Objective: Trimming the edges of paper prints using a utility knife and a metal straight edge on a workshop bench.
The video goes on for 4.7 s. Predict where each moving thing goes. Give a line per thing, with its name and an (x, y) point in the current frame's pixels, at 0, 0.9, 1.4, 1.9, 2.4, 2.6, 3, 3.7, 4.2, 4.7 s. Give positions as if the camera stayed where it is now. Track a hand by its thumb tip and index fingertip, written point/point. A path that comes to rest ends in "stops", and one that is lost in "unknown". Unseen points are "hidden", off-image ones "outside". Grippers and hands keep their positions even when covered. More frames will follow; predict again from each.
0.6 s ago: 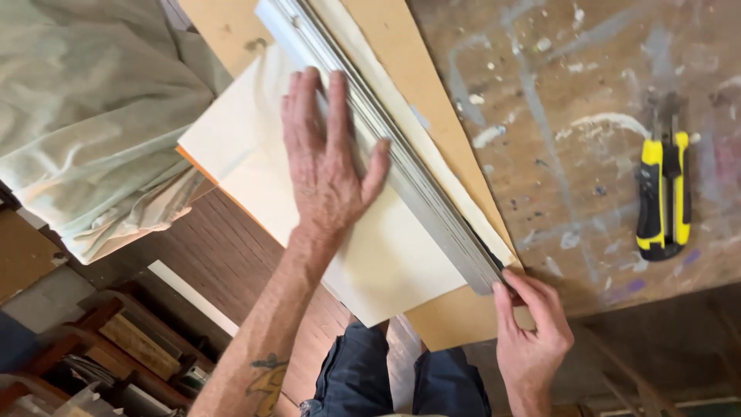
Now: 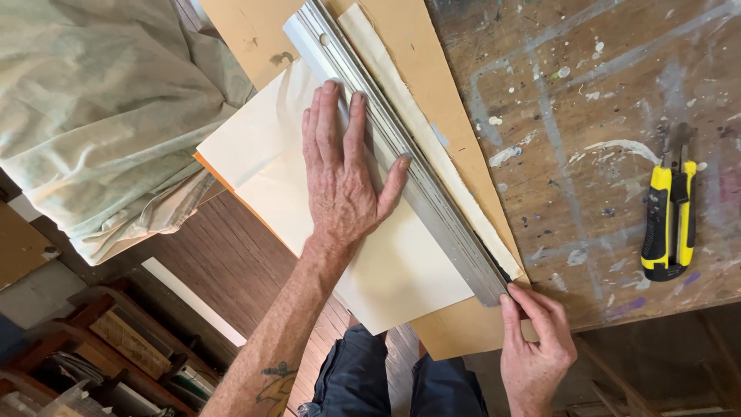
metal straight edge: (399, 158) (400, 157) (402, 158) (419, 169) (428, 170) (429, 170) (430, 171) (421, 169) (399, 157) (402, 159)
left hand: (407, 157)/(359, 99) (409, 156)/(359, 100) (408, 157)/(354, 93) (425, 167)/(370, 93) (431, 163)/(384, 95) (432, 163)/(382, 94) (434, 162)/(385, 95) (425, 166)/(366, 92) stops
right hand: (505, 300)/(513, 287) (506, 299)/(514, 287) (507, 301)/(516, 289) (519, 298)/(529, 287) (522, 300)/(532, 290) (522, 300)/(532, 286) (523, 299)/(535, 289) (521, 297)/(527, 292) (508, 296)/(516, 291) (500, 298)/(515, 289)

